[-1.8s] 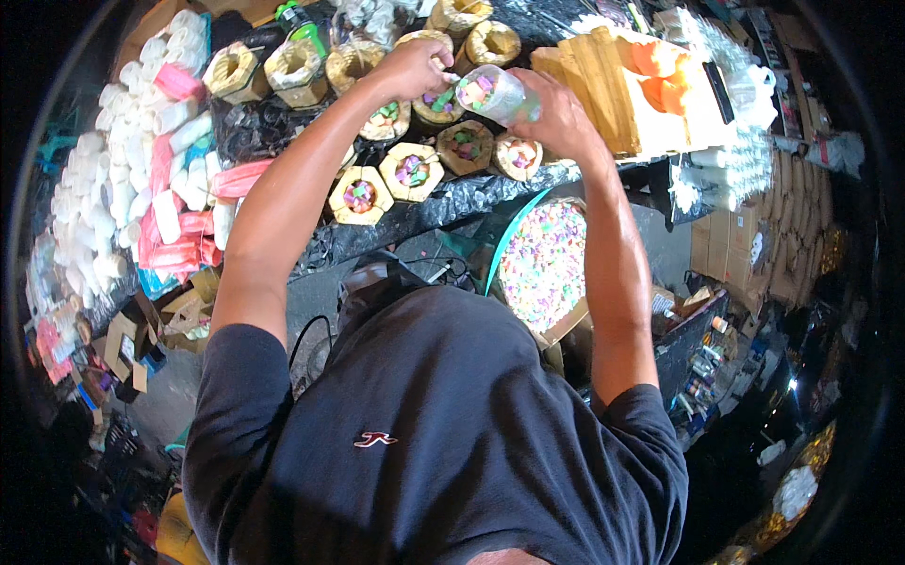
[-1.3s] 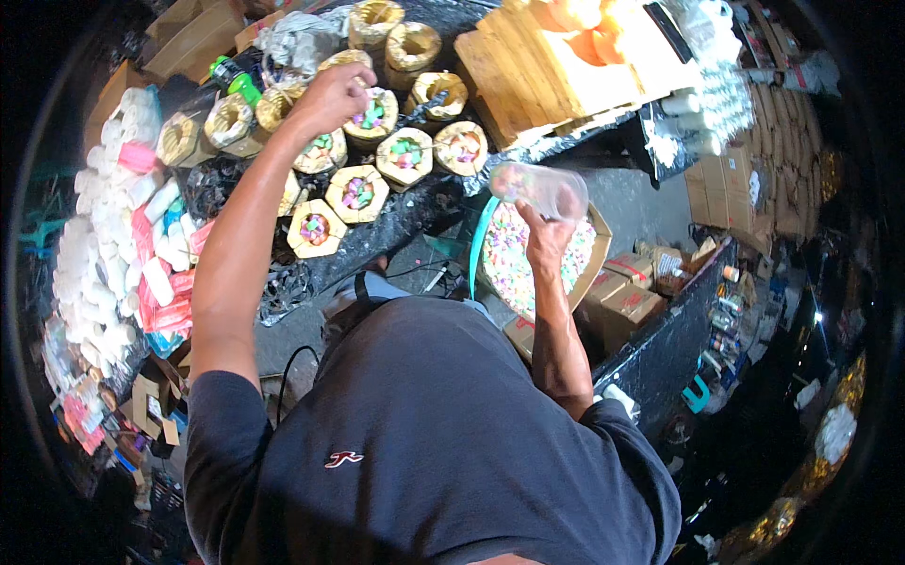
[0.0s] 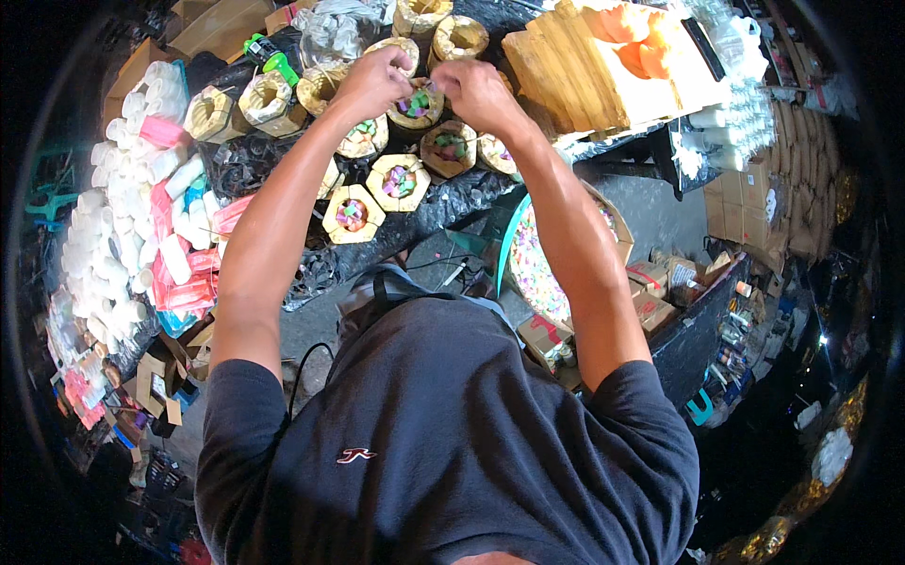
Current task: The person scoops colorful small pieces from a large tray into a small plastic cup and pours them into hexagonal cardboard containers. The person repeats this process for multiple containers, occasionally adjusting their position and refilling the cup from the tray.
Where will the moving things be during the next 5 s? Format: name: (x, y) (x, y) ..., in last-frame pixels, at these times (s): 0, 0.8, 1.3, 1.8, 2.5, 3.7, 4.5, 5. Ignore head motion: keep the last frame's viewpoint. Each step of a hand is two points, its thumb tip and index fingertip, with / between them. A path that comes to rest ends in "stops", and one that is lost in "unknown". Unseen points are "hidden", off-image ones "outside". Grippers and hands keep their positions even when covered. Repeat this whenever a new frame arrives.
clear plastic cup: (551, 167) (551, 167) (551, 167) hidden hidden (527, 171) (539, 179) (540, 184)
left hand: (410, 87)/(408, 69) (356, 116)/(365, 97) (362, 130)/(367, 117) (409, 109)/(410, 93) (450, 125)/(437, 120) (480, 80)/(478, 73) (455, 113)/(458, 102) (447, 116)/(442, 111)
right hand: (443, 92)/(435, 85) (414, 118)/(415, 114) (400, 113)/(395, 109) (505, 97)/(502, 96) (499, 110)/(488, 97) (505, 181)/(541, 158) (517, 191)/(546, 173) (515, 196)/(545, 176)

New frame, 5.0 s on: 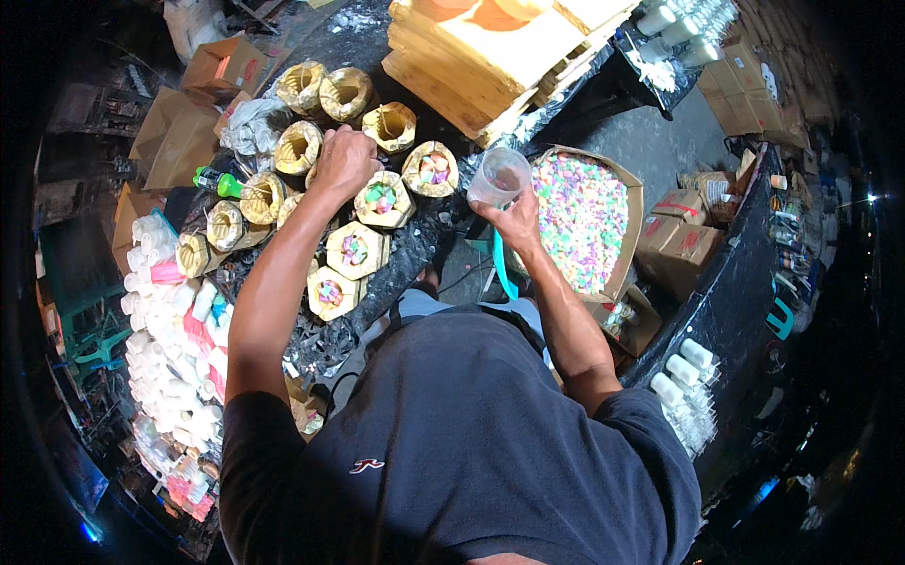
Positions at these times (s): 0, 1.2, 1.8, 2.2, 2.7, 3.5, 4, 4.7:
clear plastic cup: (501, 178) (440, 136) (405, 112) (408, 113) (398, 110) (523, 167) (499, 181) (513, 210)
left hand: (377, 163)/(371, 160) (379, 120)/(382, 113) (382, 112)/(397, 87) (381, 109)/(399, 84) (376, 109)/(390, 89) (359, 115)/(378, 92) (367, 130)/(375, 113) (386, 132)/(391, 124)
right hand: (477, 204)/(500, 169) (457, 174)/(470, 127) (439, 119)/(433, 86) (449, 118)/(434, 82) (448, 117)/(431, 85) (504, 201)/(529, 159) (481, 210)/(506, 171) (496, 233)/(518, 198)

